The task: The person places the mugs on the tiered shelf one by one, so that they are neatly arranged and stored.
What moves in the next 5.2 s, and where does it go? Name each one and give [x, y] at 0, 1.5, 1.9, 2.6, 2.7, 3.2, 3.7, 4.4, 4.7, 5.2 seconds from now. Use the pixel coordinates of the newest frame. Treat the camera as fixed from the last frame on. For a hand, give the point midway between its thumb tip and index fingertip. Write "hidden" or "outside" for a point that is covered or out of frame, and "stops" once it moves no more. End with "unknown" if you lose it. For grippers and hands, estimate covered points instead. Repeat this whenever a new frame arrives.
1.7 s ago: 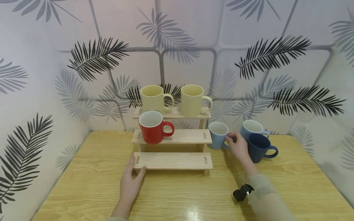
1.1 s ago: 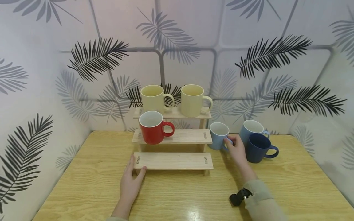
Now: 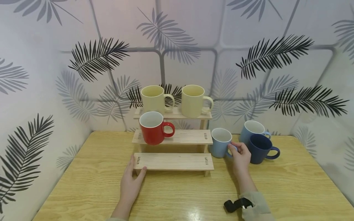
light blue mug: [221, 142] [212, 131] [198, 128] [189, 126] [189, 126] [192, 126] stops
right hand: [226, 141] [222, 129] [209, 125] [200, 121] [200, 121] [203, 123] [204, 124] [206, 130] [212, 135] [225, 144]

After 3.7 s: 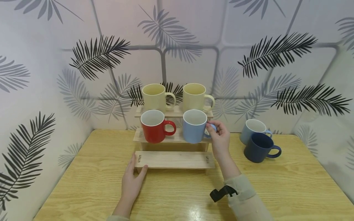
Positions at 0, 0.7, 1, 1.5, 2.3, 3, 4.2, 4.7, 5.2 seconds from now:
right hand: [206, 123] [207, 129] [213, 134] [226, 143] [259, 141] [269, 142] [267, 143] [265, 142] [261, 141]

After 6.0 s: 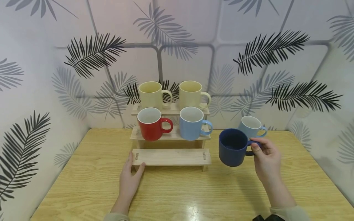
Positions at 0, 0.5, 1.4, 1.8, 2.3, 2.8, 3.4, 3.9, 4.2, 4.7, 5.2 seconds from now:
dark blue mug: [233, 147] [209, 152] [163, 153] [154, 152] [150, 152] stops
right hand: [247, 138] [224, 141] [179, 141] [170, 141] [167, 142] [168, 142] [170, 142] [181, 149] [191, 156] [217, 146] [244, 128]

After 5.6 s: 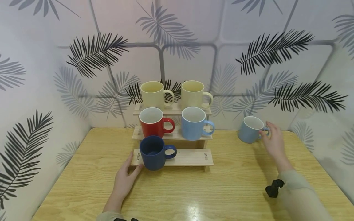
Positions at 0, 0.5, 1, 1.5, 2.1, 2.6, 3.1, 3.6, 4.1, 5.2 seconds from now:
light blue mug: [251, 130] [251, 129] [251, 130] [254, 131] [254, 134] [252, 138] [246, 143] [236, 146] [232, 145] [197, 153]
right hand: [257, 125] [259, 124] [259, 126] [260, 130] [255, 135] [253, 139] [249, 144] [244, 142] [243, 141] [209, 145]

